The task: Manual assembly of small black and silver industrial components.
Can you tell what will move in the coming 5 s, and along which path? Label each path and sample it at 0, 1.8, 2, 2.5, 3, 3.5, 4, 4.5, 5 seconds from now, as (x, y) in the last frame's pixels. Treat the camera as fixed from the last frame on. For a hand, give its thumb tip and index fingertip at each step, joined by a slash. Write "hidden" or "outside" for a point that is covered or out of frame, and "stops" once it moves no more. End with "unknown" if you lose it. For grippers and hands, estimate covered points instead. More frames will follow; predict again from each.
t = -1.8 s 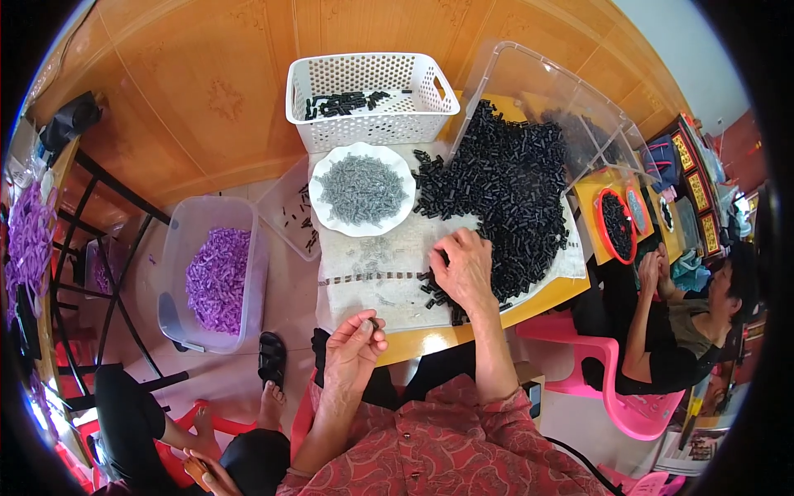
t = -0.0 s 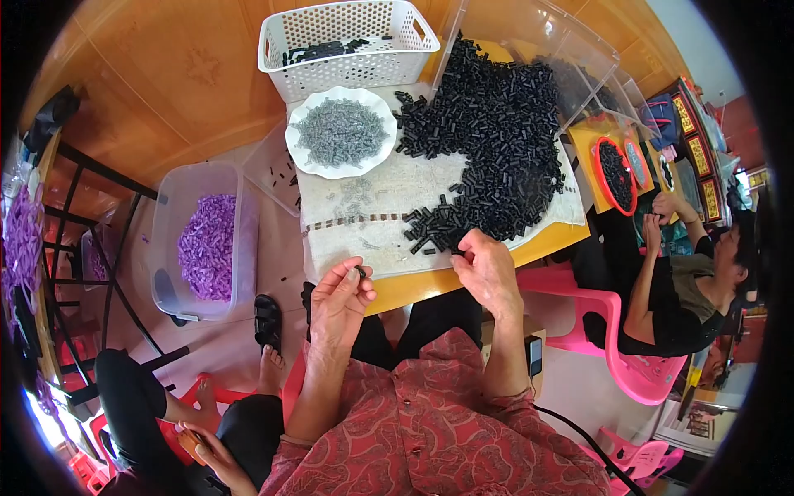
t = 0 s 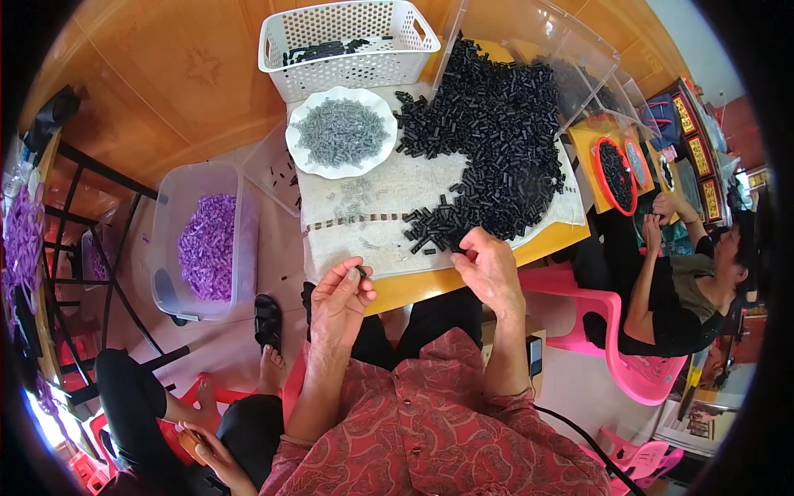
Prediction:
small black plastic insert: hidden hidden hidden hidden hidden (411, 243) (390, 279) stops
right hand: (459, 256)/(469, 248) (463, 177)/(449, 169) (472, 174)/(465, 167) (432, 188)/(434, 178) (434, 184)/(437, 179) (414, 249)/(418, 240) (393, 286)/(401, 275) (390, 289)/(396, 281) (392, 291)/(398, 282)

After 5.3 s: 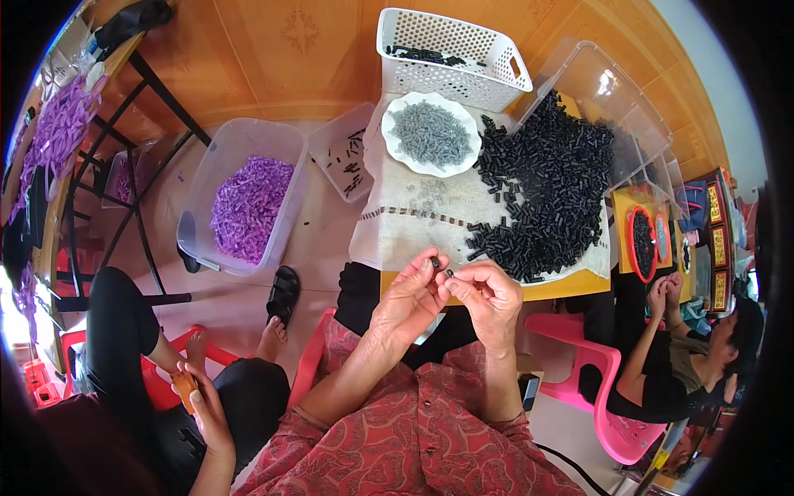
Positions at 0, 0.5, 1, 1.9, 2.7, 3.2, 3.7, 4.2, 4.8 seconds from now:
small black plastic housing: (435, 263) (438, 265) (439, 266) (443, 274) (446, 279) (445, 274) (436, 268) (441, 273) (435, 268)
left hand: (423, 264)/(432, 251) (426, 266)/(434, 252) (430, 269)/(438, 254) (435, 277)/(444, 265) (435, 278)/(441, 254) (436, 279)/(444, 258) (426, 274)/(434, 258) (430, 276)/(438, 266) (425, 271)/(434, 259)
right hand: (452, 281)/(459, 275) (449, 281)/(454, 275) (447, 281)/(454, 274) (445, 285)/(460, 280) (441, 294)/(454, 269) (445, 289)/(459, 269) (442, 283)/(452, 280) (446, 287)/(453, 287) (445, 292)/(453, 288)

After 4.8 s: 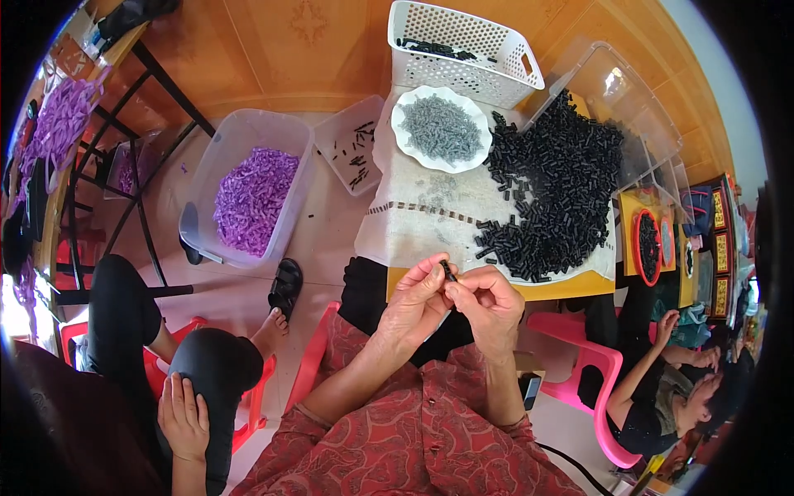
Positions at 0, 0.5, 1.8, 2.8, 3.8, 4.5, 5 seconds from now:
left hand: (433, 268)/(442, 256) (432, 269)/(442, 255) (428, 271)/(439, 258) (431, 273)/(442, 261) (443, 293)/(447, 258) (437, 268)/(441, 248) (436, 103)/(439, 101)
right hand: (454, 290)/(462, 286) (450, 292)/(459, 284) (443, 288)/(454, 288) (443, 283)/(462, 271) (447, 284)/(462, 267) (452, 285)/(461, 260) (493, 276)/(495, 268)

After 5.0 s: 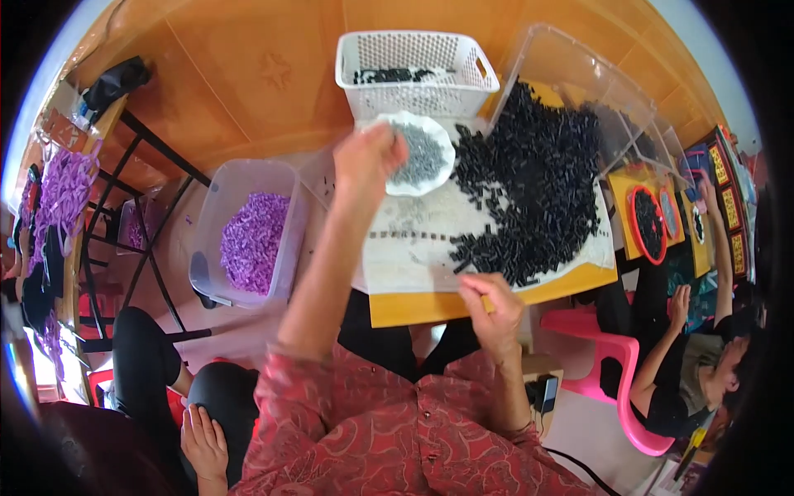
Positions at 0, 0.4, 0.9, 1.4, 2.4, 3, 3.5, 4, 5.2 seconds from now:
small black plastic housing: hidden hidden hidden (475, 273) (447, 290) (430, 294) (426, 292) (412, 283) (406, 281)
left hand: (390, 130)/(394, 127) (370, 67)/(374, 70) (345, 207)/(350, 198) (312, 260)/(315, 254) (429, 298)/(435, 287) (422, 296)/(432, 285) (420, 294)/(430, 283) (402, 285)/(413, 274) (396, 285)/(401, 270)
right hand: (472, 288)/(472, 279) (512, 277)/(513, 269) (495, 283)/(497, 275) (487, 281)/(488, 274) (452, 297)/(456, 287) (441, 299)/(442, 289) (435, 298)/(435, 292) (439, 251)/(439, 245) (432, 279)/(435, 275)

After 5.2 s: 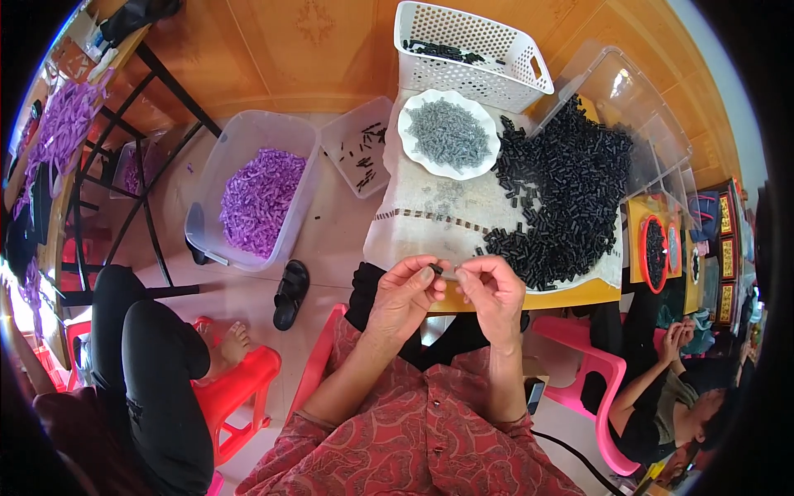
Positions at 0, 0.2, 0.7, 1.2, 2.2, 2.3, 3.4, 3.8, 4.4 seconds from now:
small black plastic insert: hidden hidden hidden hidden hidden hidden (522, 207) (482, 257) (457, 285)
left hand: (424, 272)/(432, 257) (424, 275)/(432, 261) (430, 278)/(439, 266) (433, 279)/(444, 271) (435, 279)/(444, 268) (435, 279)/(444, 268) (436, 281)/(445, 262) stops
right hand: (463, 272)/(466, 268) (454, 287)/(456, 280) (458, 287)/(458, 281) (450, 286)/(456, 287) (538, 230)/(537, 214) (538, 231)/(537, 214) (531, 210)/(531, 204) (482, 266)/(488, 255) (461, 294)/(466, 287)

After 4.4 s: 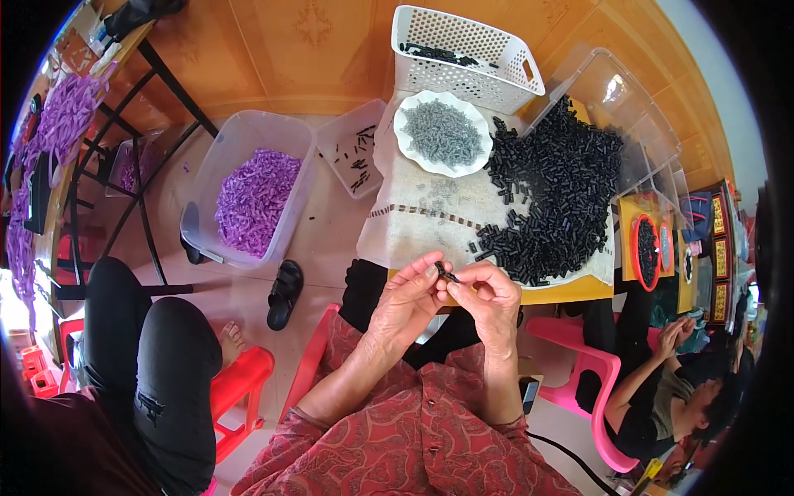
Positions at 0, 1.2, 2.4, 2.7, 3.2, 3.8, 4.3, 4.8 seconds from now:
small black plastic housing: (440, 268) (438, 267) (446, 279) (447, 281) (453, 282) (451, 283) (449, 277) (436, 231)
left hand: (429, 270)/(439, 255) (431, 273)/(436, 256) (436, 277)/(444, 258) (435, 277)/(441, 256) (447, 295)/(457, 263) (446, 295)/(451, 264) (437, 278)/(446, 256) (427, 231)/(435, 220)
right hand: (455, 287)/(460, 280) (448, 287)/(453, 280) (444, 291)/(458, 269) (442, 296)/(454, 270) (451, 290)/(462, 273) (451, 289)/(460, 275) (445, 290)/(459, 267) (461, 272)/(472, 255)

